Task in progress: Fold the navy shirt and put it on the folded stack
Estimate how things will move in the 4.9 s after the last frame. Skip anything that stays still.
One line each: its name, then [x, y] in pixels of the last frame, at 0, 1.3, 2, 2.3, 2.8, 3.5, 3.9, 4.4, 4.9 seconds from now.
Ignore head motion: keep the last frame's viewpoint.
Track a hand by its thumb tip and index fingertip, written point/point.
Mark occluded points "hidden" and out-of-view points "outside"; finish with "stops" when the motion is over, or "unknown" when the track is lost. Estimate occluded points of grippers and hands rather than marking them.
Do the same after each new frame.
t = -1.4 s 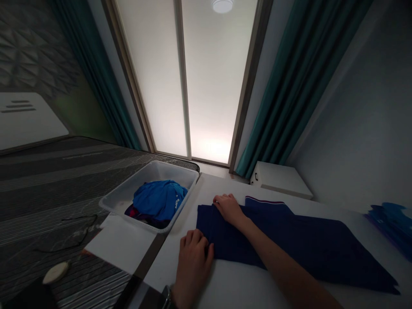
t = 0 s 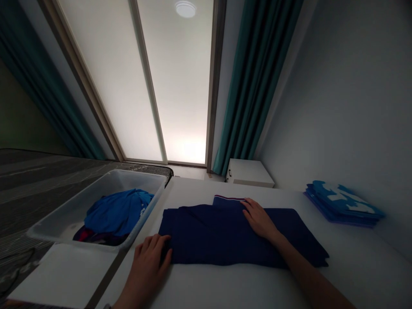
navy shirt: [236, 234] [236, 235] [240, 240] [239, 239] [234, 236] [233, 236] [235, 256] stops
left hand: [167, 249]/[170, 240] [214, 213]/[222, 201] [213, 226]/[215, 226] [214, 211]/[216, 208] [217, 205]/[213, 207] [214, 209]/[212, 212] [213, 221]/[212, 224] stops
right hand: [245, 210]/[240, 202] [260, 212]/[251, 205] [277, 232]/[273, 235] [265, 209]/[261, 209] [251, 207]/[250, 210] [251, 210]/[253, 211] [260, 225]/[259, 228] [255, 220]/[249, 215] [227, 247]/[223, 222]

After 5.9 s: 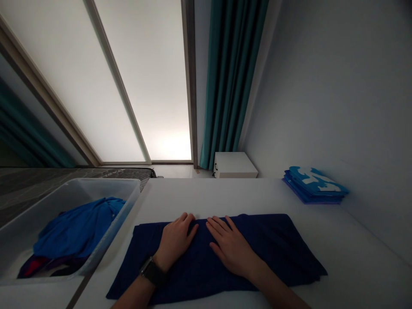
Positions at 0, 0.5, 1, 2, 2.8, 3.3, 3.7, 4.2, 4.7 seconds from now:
left hand: [196, 225]/[194, 224] [196, 225]/[195, 224] [194, 224]/[194, 225] [194, 226]/[193, 224] [212, 253]/[219, 228] [155, 228]/[168, 224] [156, 227]/[158, 232] [151, 225]/[154, 225] [136, 263]/[140, 250]
right hand: [212, 242]/[204, 226] [212, 228]/[211, 230] [213, 229]/[214, 230] [223, 227]/[223, 221] [235, 216]/[228, 213] [213, 221]/[203, 222] [179, 218]/[177, 218] [183, 218]/[179, 220] [186, 215]/[180, 216]

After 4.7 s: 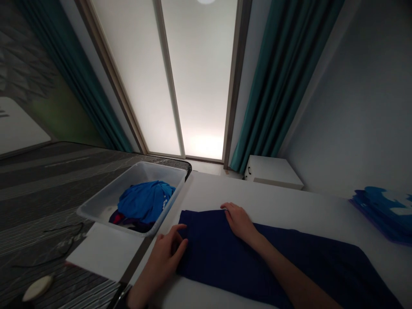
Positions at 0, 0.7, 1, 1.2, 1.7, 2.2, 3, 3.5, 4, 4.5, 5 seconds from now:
navy shirt: [270, 264] [273, 265] [272, 266] [274, 267] [271, 267] [267, 265] [260, 265] [260, 267] [265, 270] [267, 269] [268, 273]
left hand: [187, 240]/[188, 230] [188, 247]/[191, 236] [182, 249]/[187, 243] [180, 251]/[183, 242] [177, 261]/[183, 262] [183, 253]/[186, 242] [175, 255]/[179, 255] [177, 252]/[180, 253] [188, 223]/[189, 217] [187, 222]/[187, 215] [212, 258]/[214, 232]
right hand: [227, 211]/[220, 210] [226, 211]/[223, 209] [227, 211]/[224, 210] [226, 211]/[223, 209] [224, 218]/[222, 216] [245, 217]/[239, 218] [281, 231]/[272, 232] [279, 229]/[272, 232] [234, 238]/[226, 221] [218, 249]/[214, 225] [219, 257]/[219, 230]

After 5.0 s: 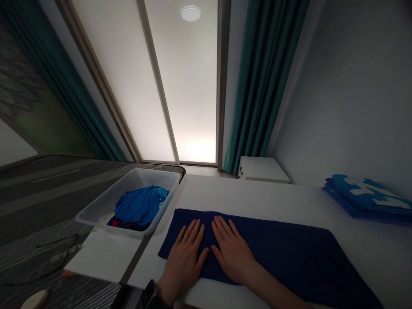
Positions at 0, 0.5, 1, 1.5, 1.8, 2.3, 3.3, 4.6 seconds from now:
navy shirt: [254, 254] [257, 253] [257, 251] [258, 250] [256, 250] [254, 253] [248, 248] [239, 237]
left hand: [206, 247]/[207, 225] [162, 248]/[166, 241] [163, 248]/[166, 242] [157, 252]/[163, 252] [156, 256]/[162, 253] [172, 251]/[180, 242] [230, 248]/[234, 226] [281, 220]/[278, 220]
right hand: [212, 245]/[212, 223] [197, 226]/[190, 220] [180, 218]/[182, 216] [182, 213]/[182, 213] [181, 214]/[183, 213] [217, 211]/[219, 213] [276, 225]/[271, 220] [324, 243]/[313, 237]

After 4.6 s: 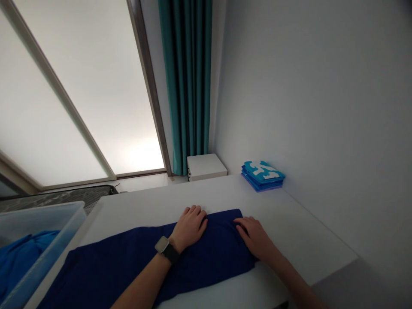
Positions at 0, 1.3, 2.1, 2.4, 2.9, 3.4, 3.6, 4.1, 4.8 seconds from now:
left hand: [207, 219]/[206, 220] [201, 215]/[205, 217] [226, 214]/[231, 213] [237, 219]/[240, 219] [236, 212]/[237, 213] [234, 213]/[237, 213] [229, 211]/[233, 211] [207, 213]/[207, 212] [191, 252]/[194, 227]
right hand: [238, 226]/[233, 223] [246, 239]/[248, 247] [250, 239]/[247, 237] [252, 242]/[249, 250] [249, 245]/[251, 260] [253, 246]/[254, 259] [253, 245]/[255, 257] [226, 238]/[221, 222] [219, 239]/[220, 220]

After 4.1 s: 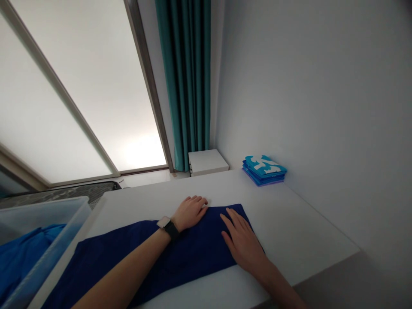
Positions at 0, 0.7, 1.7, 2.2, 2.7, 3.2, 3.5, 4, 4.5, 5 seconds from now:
navy shirt: [170, 249] [174, 250] [174, 233] [174, 233] [175, 233] [175, 233] [173, 233] stops
left hand: [207, 207]/[207, 206] [191, 244]/[194, 220] [179, 240]/[178, 215] [181, 244]/[180, 217] [176, 242]/[173, 218] [173, 242]/[174, 218] [165, 239]/[170, 217] [166, 240]/[169, 217] [152, 249]/[166, 226] [152, 254]/[163, 229]
right hand: [226, 231]/[221, 216] [219, 232]/[220, 214] [194, 217]/[190, 205] [178, 231]/[176, 214] [177, 234]/[176, 215] [176, 234]/[175, 216] [180, 225]/[183, 205] [192, 218]/[200, 201] unknown

